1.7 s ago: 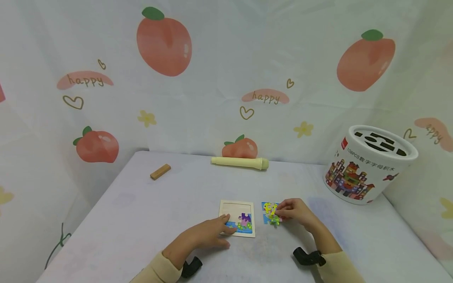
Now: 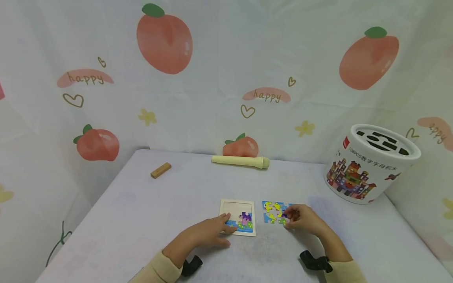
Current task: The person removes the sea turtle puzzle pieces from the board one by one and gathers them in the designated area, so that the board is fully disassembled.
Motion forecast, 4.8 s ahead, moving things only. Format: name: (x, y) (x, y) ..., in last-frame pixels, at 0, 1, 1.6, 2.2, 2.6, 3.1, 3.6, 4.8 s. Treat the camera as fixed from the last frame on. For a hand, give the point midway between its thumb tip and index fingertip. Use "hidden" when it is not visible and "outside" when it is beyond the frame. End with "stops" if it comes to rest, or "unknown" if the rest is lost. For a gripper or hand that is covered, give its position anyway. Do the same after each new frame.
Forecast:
purple edge puzzle piece: (246, 216) (246, 216) (246, 216) (245, 216) (245, 216) (245, 216) (247, 214) (283, 215)
right hand: (283, 224) (283, 221) (256, 211) (244, 217) (245, 217) (245, 214) (249, 215) (286, 214)

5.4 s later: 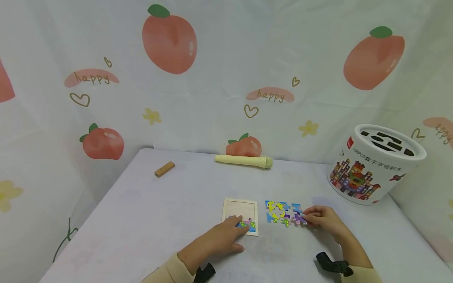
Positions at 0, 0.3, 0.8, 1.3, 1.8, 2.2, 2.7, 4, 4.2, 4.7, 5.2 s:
blue corner puzzle piece: hidden hidden hidden hidden hidden hidden (231, 224) (230, 223) (230, 223) (237, 221) (255, 227)
right hand: (302, 218) (303, 220) (301, 224) (302, 224) (302, 220) (290, 212) (247, 216) (229, 221) (229, 220) (236, 217) (255, 223)

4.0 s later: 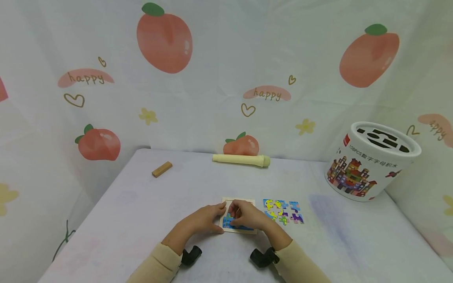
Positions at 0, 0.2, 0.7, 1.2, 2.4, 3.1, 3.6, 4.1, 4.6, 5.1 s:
blue corner puzzle piece: (228, 222) (228, 222) (236, 221) (253, 226) (272, 231) stops
right hand: (227, 221) (227, 219) (234, 216) (253, 222) (273, 231) (272, 235) (272, 235) (267, 227) (243, 220) (238, 226)

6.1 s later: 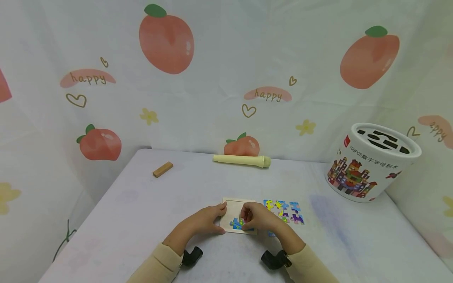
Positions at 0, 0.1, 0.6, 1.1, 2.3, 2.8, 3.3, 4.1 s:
blue and green edge puzzle piece: (238, 224) (238, 223) (240, 223) (254, 225) (285, 230) stops
right hand: (240, 226) (240, 225) (242, 222) (258, 223) (287, 229) (289, 232) stops

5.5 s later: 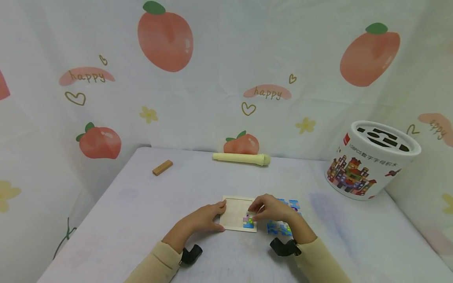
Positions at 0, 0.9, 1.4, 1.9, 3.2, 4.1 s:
pink, green and blue corner puzzle piece: (248, 222) (248, 222) (248, 221) (248, 221) (290, 224) (302, 230)
right hand: (249, 218) (247, 221) (248, 219) (247, 219) (289, 221) (302, 229)

